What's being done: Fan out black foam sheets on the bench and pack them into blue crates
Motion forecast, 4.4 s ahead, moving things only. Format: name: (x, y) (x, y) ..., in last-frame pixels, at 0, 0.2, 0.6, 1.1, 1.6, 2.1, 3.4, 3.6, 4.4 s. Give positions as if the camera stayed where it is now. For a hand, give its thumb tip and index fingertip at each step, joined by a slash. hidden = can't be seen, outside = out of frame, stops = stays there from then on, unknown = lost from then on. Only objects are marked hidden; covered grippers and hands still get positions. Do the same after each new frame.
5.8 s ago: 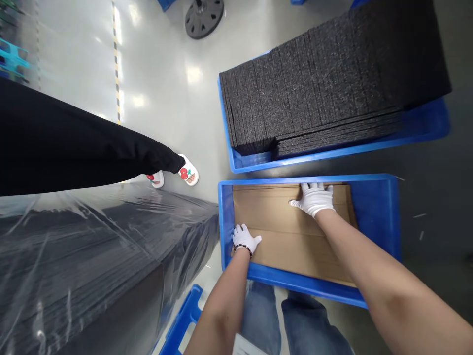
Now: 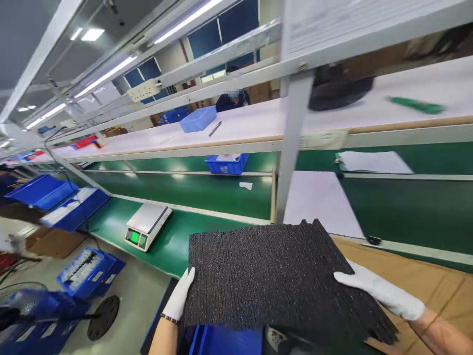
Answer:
thick stack of black foam sheets: hidden (323, 299) (378, 317) (379, 307) (376, 305) (377, 305) (389, 306) (396, 307) (397, 303)

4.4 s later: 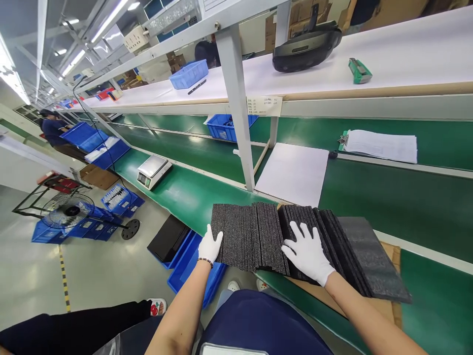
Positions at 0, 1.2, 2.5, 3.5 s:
thick stack of black foam sheets: (292, 242) (291, 243) (282, 242) (271, 239)
right hand: (284, 247)/(285, 243) (276, 247)/(276, 230) (240, 244)/(254, 237) (226, 243)/(241, 238)

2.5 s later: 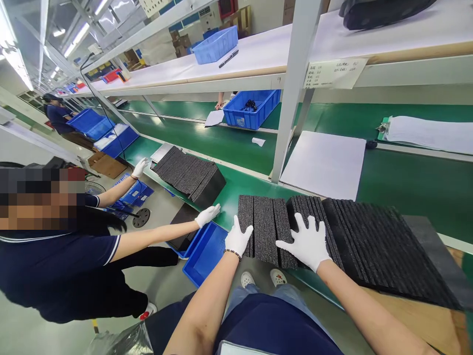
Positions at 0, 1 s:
thick stack of black foam sheets: (329, 240) (315, 236)
right hand: (276, 240)/(289, 232) (258, 237)/(273, 233)

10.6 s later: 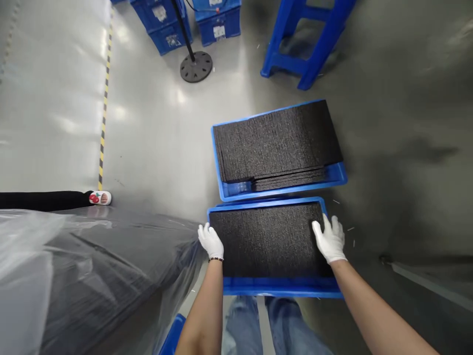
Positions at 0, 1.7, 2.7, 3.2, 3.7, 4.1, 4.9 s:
thin stack of black foam sheets: hidden hidden hidden hidden hidden outside (274, 303)

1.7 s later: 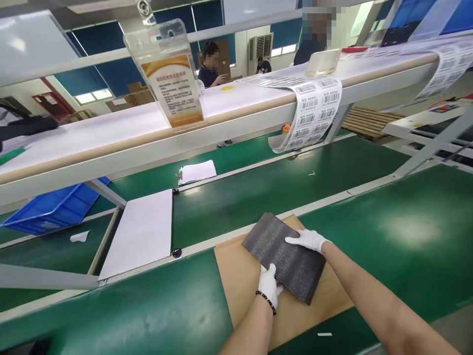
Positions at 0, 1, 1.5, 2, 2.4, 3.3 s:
thin stack of black foam sheets: (285, 256) outside outside outside outside outside
left hand: (273, 262)/(268, 258) outside outside unknown
right hand: (285, 238)/(296, 234) outside/(136, 327) unknown

